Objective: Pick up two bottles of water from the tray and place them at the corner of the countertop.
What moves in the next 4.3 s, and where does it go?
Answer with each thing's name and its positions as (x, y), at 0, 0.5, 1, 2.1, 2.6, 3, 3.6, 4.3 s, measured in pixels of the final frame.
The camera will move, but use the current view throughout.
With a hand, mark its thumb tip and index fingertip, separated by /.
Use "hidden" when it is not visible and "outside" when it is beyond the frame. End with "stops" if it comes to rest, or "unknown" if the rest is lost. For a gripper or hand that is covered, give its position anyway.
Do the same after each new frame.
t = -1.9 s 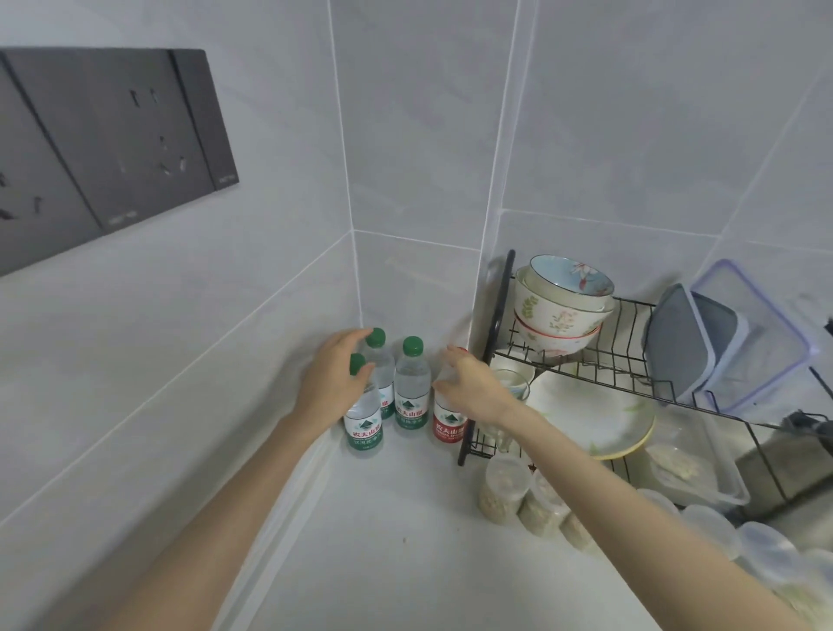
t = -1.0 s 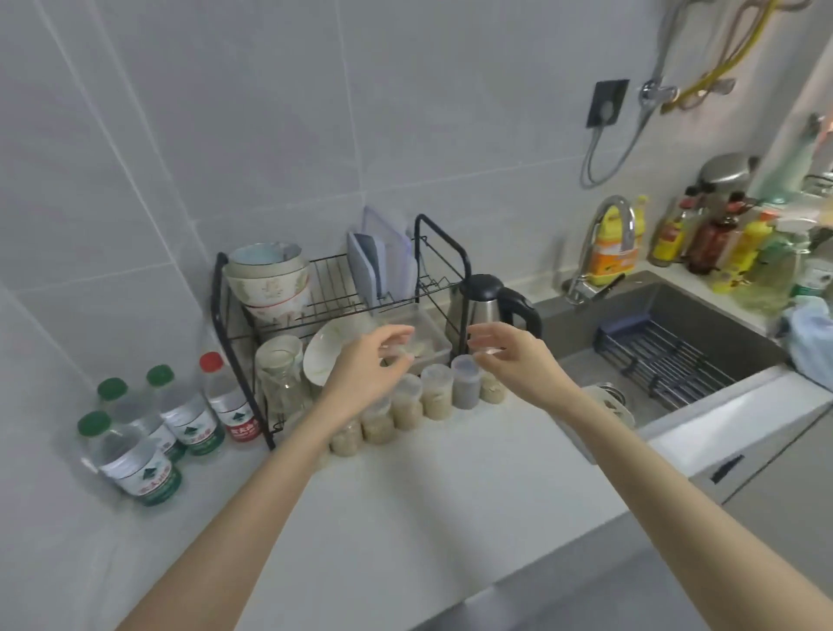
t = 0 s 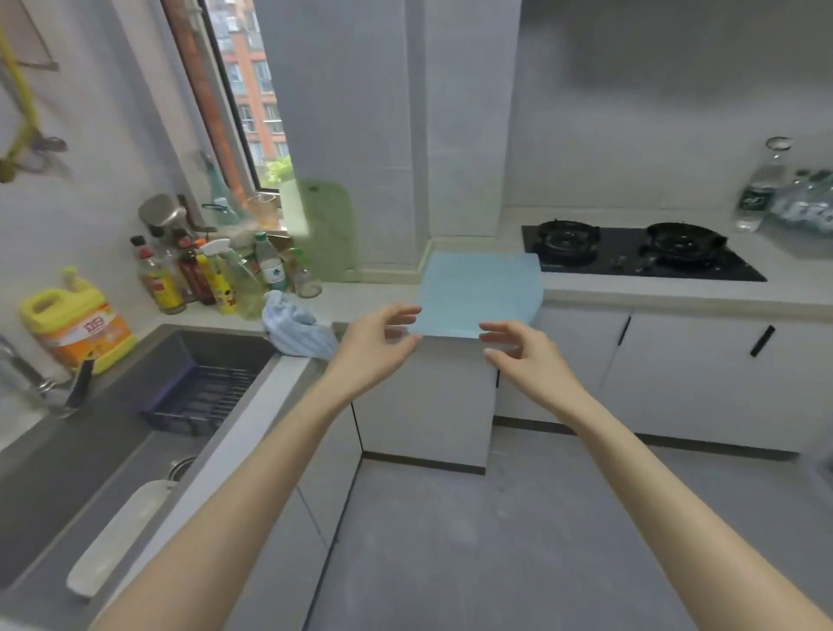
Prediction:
left hand: (418, 336)/(421, 308) (570, 251)/(578, 235) (703, 204)/(717, 191) outside outside outside/(828, 192) outside/(816, 208) outside
right hand: (486, 348)/(479, 322) (633, 269)/(632, 249) (767, 229)/(773, 210) outside outside outside outside outside

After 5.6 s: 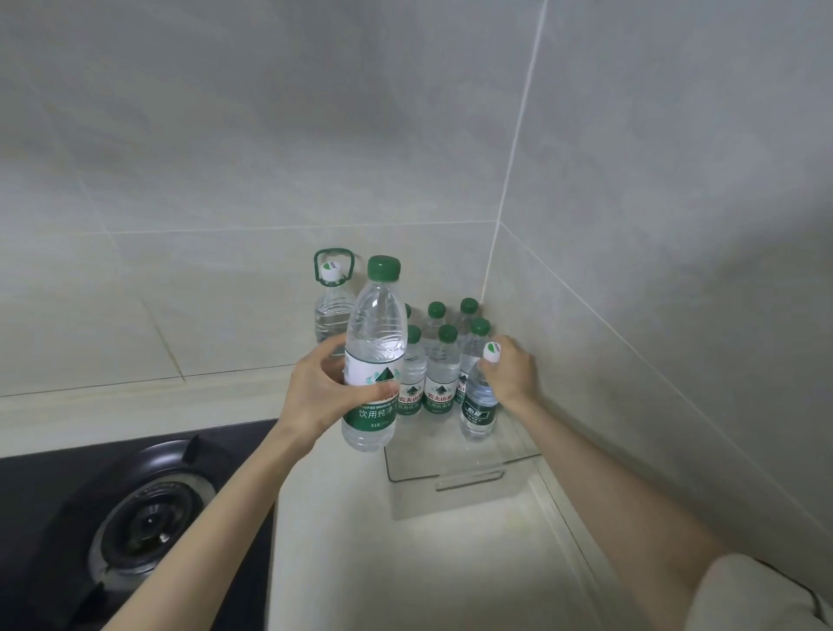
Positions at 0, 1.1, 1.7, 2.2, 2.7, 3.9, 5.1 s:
green-capped water bottle: (375, 355) (175, 388) outside hidden hidden hidden hidden
white-capped water bottle: (482, 393) (329, 381) outside hidden hidden hidden hidden
left hand: (395, 392)/(371, 342) (219, 437)/(149, 387) unknown
right hand: (481, 362)/(490, 348) (303, 309)/(336, 269) outside unknown

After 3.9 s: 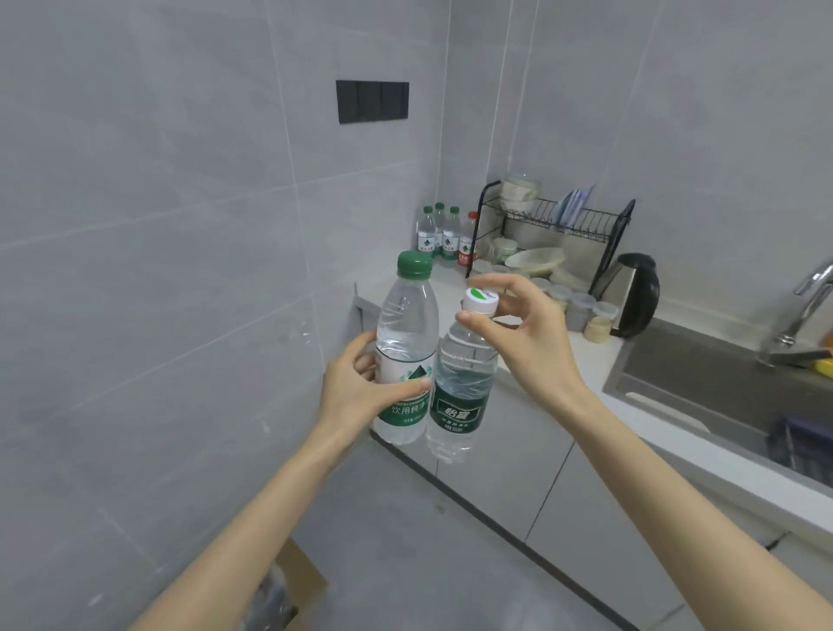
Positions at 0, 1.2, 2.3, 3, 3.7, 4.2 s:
green-capped water bottle: (406, 350) (420, 254) (408, 268) (409, 254) stops
white-capped water bottle: (463, 377) (452, 250) (437, 256) (438, 253) (442, 242) (441, 241)
left hand: (430, 386)/(394, 333) (434, 253)/(416, 239) (417, 261)/(405, 251) (415, 228)/(413, 221) stops
right hand: (460, 315)/(470, 283) (447, 220)/(450, 208) (433, 231)/(433, 220) (435, 228)/(437, 221) (441, 218)/(443, 212) (441, 216)/(445, 206)

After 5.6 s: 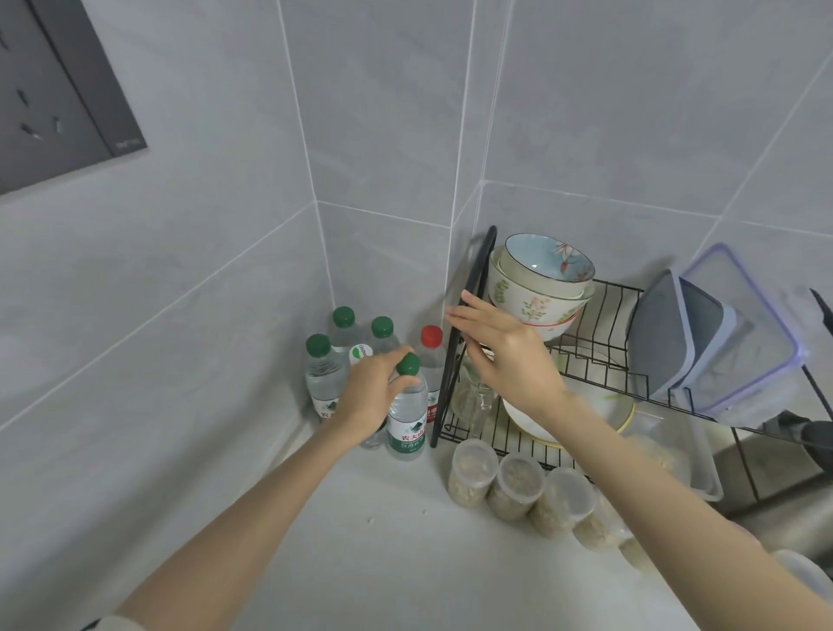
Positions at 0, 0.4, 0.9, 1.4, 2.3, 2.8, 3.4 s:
left hand: (422, 376)/(417, 356) (411, 390)/(406, 349) (367, 394)/(376, 356) (364, 567)/(360, 511) unknown
right hand: (470, 339)/(448, 316) (470, 344)/(449, 318) (480, 397)/(467, 350) (540, 528)/(525, 482) unknown

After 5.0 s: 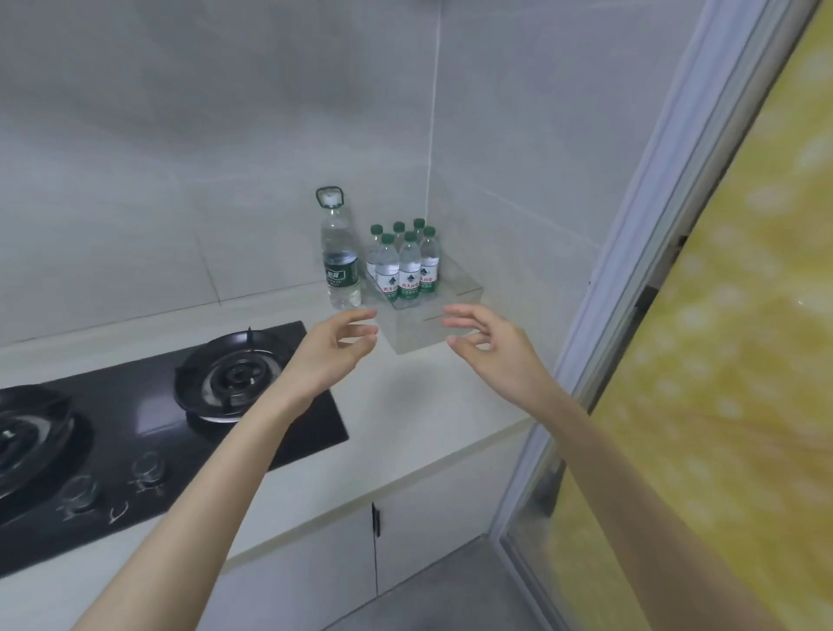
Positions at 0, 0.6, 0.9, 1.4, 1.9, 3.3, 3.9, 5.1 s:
green-capped water bottle: (388, 269) (388, 269) (388, 269) (386, 267) (385, 272) (358, 243) (344, 255) (271, 267)
green-capped water bottle: (410, 267) (410, 267) (410, 267) (410, 267) (410, 267) (410, 267) (408, 264) (343, 227)
left hand: (373, 335)/(379, 310) (390, 286)/(383, 273) (393, 296)/(383, 278) (393, 298)/(381, 282) (394, 300)/(380, 284) (385, 243)/(361, 225) (371, 249)/(348, 234) (335, 252)/(285, 250)
right hand: (449, 339)/(442, 312) (428, 258)/(421, 241) (418, 245)/(412, 233) (390, 244)/(386, 229) (379, 246)/(381, 234) (390, 204)/(387, 194) (403, 243)/(406, 235) (320, 190)/(319, 168)

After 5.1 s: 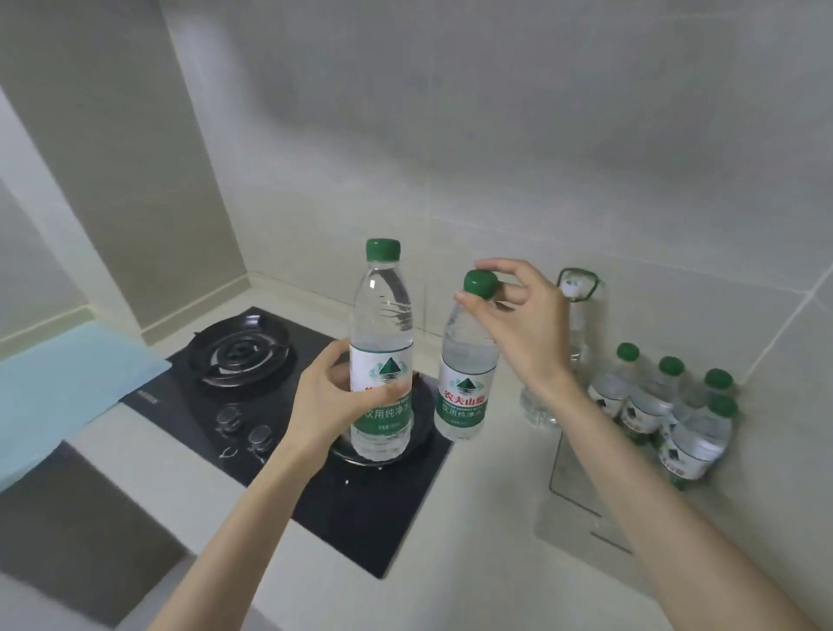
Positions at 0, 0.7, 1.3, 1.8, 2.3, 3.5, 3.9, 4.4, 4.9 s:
green-capped water bottle: (381, 351) outside hidden hidden hidden hidden hidden hidden hidden
green-capped water bottle: (467, 358) outside hidden hidden hidden hidden hidden hidden hidden
left hand: (409, 393)/(377, 349) outside unknown
right hand: (455, 297)/(475, 266) outside unknown

